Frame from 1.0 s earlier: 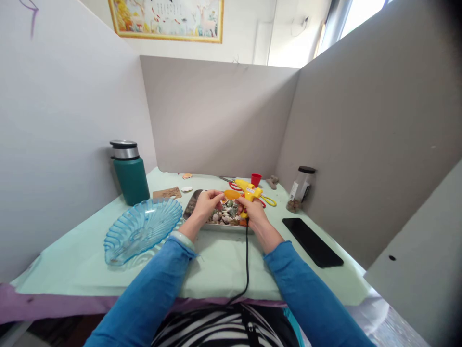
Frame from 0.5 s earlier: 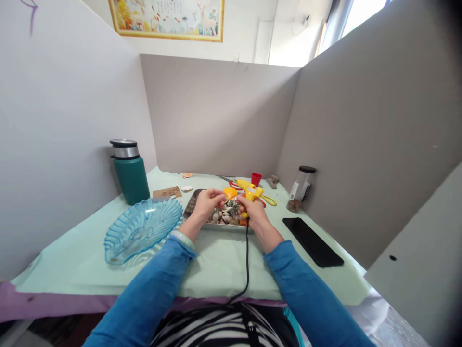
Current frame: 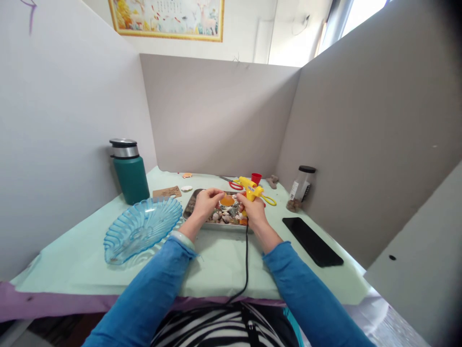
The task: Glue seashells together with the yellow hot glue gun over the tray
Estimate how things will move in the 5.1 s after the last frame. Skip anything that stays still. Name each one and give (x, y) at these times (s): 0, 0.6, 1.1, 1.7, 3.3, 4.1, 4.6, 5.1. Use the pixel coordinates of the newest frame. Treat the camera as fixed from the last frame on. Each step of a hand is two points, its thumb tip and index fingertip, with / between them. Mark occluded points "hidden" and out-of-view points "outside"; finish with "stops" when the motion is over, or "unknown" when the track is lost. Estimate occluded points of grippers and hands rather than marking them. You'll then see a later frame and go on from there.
yellow hot glue gun: (250, 189) (250, 189) (250, 191) (249, 191) (247, 188) (235, 193) stops
orange scallop seashell: (227, 200) (231, 206) (233, 206) (228, 204) (225, 204) (212, 194) stops
left hand: (225, 194)/(224, 195) (227, 197)/(227, 198) (226, 195)/(227, 196) (227, 194)/(226, 196) (233, 196)/(228, 198) (220, 188)/(217, 192) stops
right hand: (237, 194)/(241, 195) (237, 196)/(241, 193) (237, 194)/(240, 197) (235, 194)/(240, 196) (234, 195)/(238, 193) (225, 199)/(229, 202) stops

